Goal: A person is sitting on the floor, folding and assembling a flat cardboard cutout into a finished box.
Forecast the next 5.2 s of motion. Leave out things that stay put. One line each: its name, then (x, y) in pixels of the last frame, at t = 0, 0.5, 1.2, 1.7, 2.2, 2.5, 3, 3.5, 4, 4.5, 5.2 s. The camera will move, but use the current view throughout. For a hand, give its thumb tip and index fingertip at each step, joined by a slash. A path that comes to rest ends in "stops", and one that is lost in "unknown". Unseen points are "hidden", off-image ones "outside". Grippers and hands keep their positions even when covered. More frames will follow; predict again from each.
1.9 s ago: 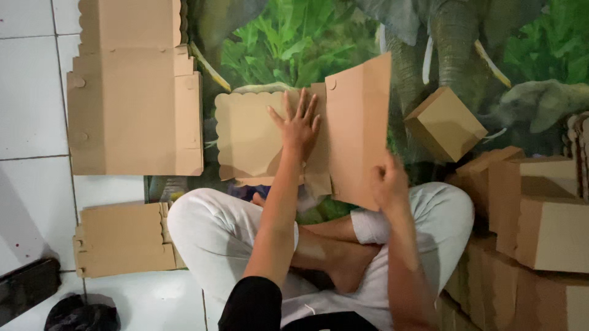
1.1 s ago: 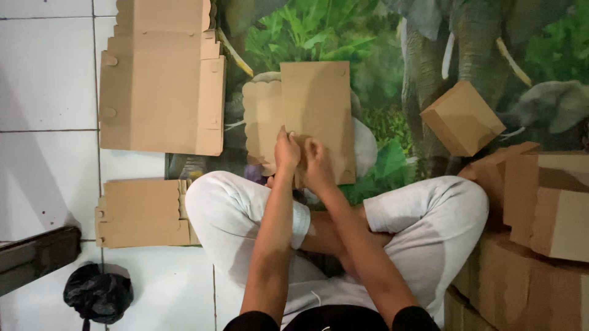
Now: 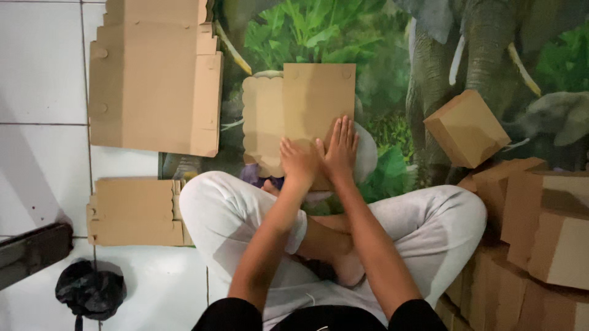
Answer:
brown cardboard box cutout with scalloped lid: (304, 124) (304, 126) (310, 126) (310, 124) (348, 122) (336, 133) (330, 125) (331, 124) (331, 125) (329, 133) (333, 97)
left hand: (317, 143)/(289, 140) (253, 155)/(239, 137) (268, 118)/(259, 99) (272, 139)/(255, 133) (266, 112)/(261, 108) (327, 116)/(329, 96) (320, 143)/(317, 126) (321, 105)/(317, 83) (302, 102)/(292, 82) (322, 165)/(317, 170) (282, 160)/(268, 147)
right hand: (319, 140)/(340, 120) (319, 151)/(340, 131) (310, 151)/(337, 131) (284, 152)/(306, 122) (393, 156)/(395, 155) (316, 172)/(315, 168) (332, 148)/(345, 131) (325, 106)/(335, 84) (351, 99)/(368, 77) (354, 187)/(354, 182) (342, 192)/(347, 176)

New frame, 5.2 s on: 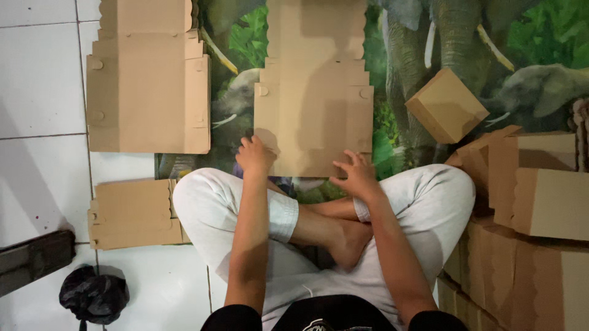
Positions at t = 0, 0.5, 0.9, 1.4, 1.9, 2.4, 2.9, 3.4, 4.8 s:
left hand: (271, 153)/(257, 142) (278, 155)/(263, 139) (290, 164)/(283, 164) (281, 127)/(256, 122) (278, 125)/(274, 126) (273, 163)/(274, 167) (342, 162)/(333, 172) (336, 159)/(332, 168) (337, 156)/(337, 154)
right hand: (331, 177)/(334, 162) (347, 164)/(366, 144) (352, 168)/(357, 169) (355, 130)/(384, 123) (355, 131)/(379, 128) (351, 158)/(356, 169) (344, 154)/(347, 162) (346, 160)/(346, 163) (349, 159)/(348, 162)

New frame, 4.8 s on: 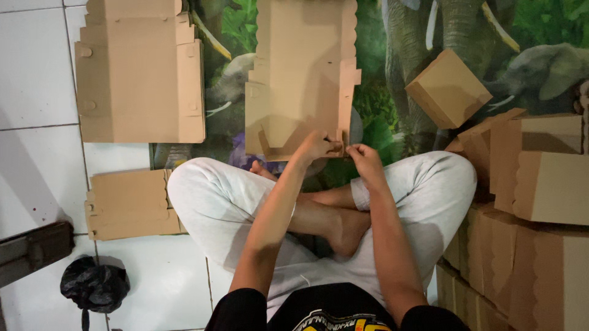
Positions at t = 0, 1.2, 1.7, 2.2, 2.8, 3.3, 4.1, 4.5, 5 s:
brown cardboard box cutout with scalloped lid: (305, 76) (303, 78) (306, 76) (305, 75) (309, 76) (310, 85) (315, 84) (313, 84) (313, 91)
left hand: (336, 145)/(336, 143) (255, 149)/(249, 149) (268, 143)/(270, 150) (279, 148)/(279, 150) (280, 145)/(277, 131) (278, 160)/(270, 142) (275, 103)/(251, 95) (272, 98)/(276, 94) (275, 85)/(275, 95)
right hand: (348, 148)/(347, 151) (265, 154)/(278, 151) (279, 146)/(281, 154) (281, 147)/(284, 146) (282, 147)/(293, 148) (329, 138)/(335, 130) (352, 110)/(353, 102) (350, 107)/(352, 101) (354, 97)/(353, 102)

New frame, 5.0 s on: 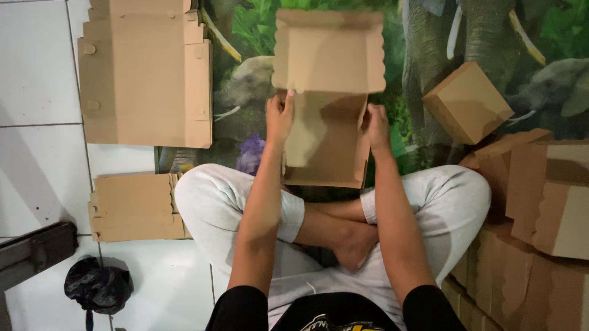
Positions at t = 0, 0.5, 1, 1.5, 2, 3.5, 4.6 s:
left hand: (287, 92)/(286, 101) (327, 114)/(321, 110) (359, 122)/(352, 131) (362, 123)/(356, 125) (363, 123)/(357, 126) (362, 125)/(357, 125) (351, 135)/(348, 128)
right hand: (370, 108)/(368, 113) (363, 108)/(362, 120) (362, 119)/(366, 120) (368, 123)/(366, 129) (369, 124)/(367, 129) (365, 129)/(364, 131) (363, 126)/(366, 133)

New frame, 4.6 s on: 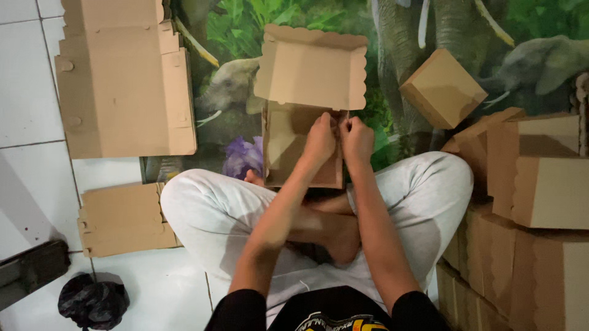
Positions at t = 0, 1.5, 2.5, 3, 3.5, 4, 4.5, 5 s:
brown cardboard box cutout with scalloped lid: (308, 108) (307, 109) (307, 109) (305, 112) (334, 213) (331, 223) (333, 222) (330, 229)
left hand: (333, 131)/(329, 125) (266, 118)/(263, 119) (265, 119)/(266, 112) (262, 89)/(254, 82) (276, 177)/(279, 153) (264, 144)/(268, 122) (339, 176)/(322, 161) (407, 179)/(400, 174)
right hand: (345, 122)/(348, 128) (273, 117)/(272, 120) (280, 123)/(285, 130) (345, 95)/(353, 91) (413, 151)/(415, 128) (421, 160)/(437, 142) (432, 172)/(436, 154) (431, 179)/(450, 167)

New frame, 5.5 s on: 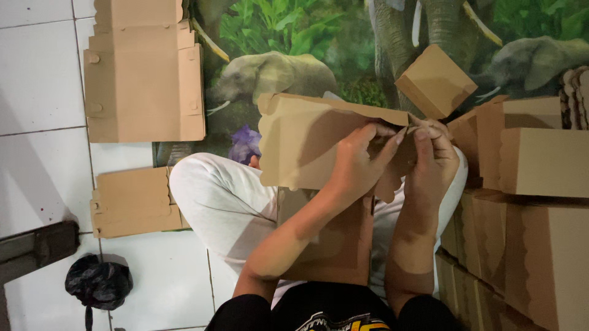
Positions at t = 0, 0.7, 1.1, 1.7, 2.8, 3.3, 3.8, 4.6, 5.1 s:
brown cardboard box cutout with scalloped lid: (328, 184) (328, 185) (327, 184) (326, 183) (320, 186) (315, 187) stops
left hand: (403, 139)/(394, 134) (402, 134)/(395, 128) (400, 132)/(392, 129) (400, 124)/(398, 121) (287, 119)/(285, 116) (283, 123)/(284, 125) (286, 128)/(283, 128) (290, 129)/(292, 131) (308, 137)/(287, 118)
right hand: (422, 126)/(415, 136) (415, 131)/(412, 135) (416, 132)/(415, 129) (406, 137)/(416, 121) (290, 126)/(300, 119) (297, 123)/(294, 124) (300, 127)/(298, 133) (301, 125)/(309, 138) (310, 132)/(310, 133)

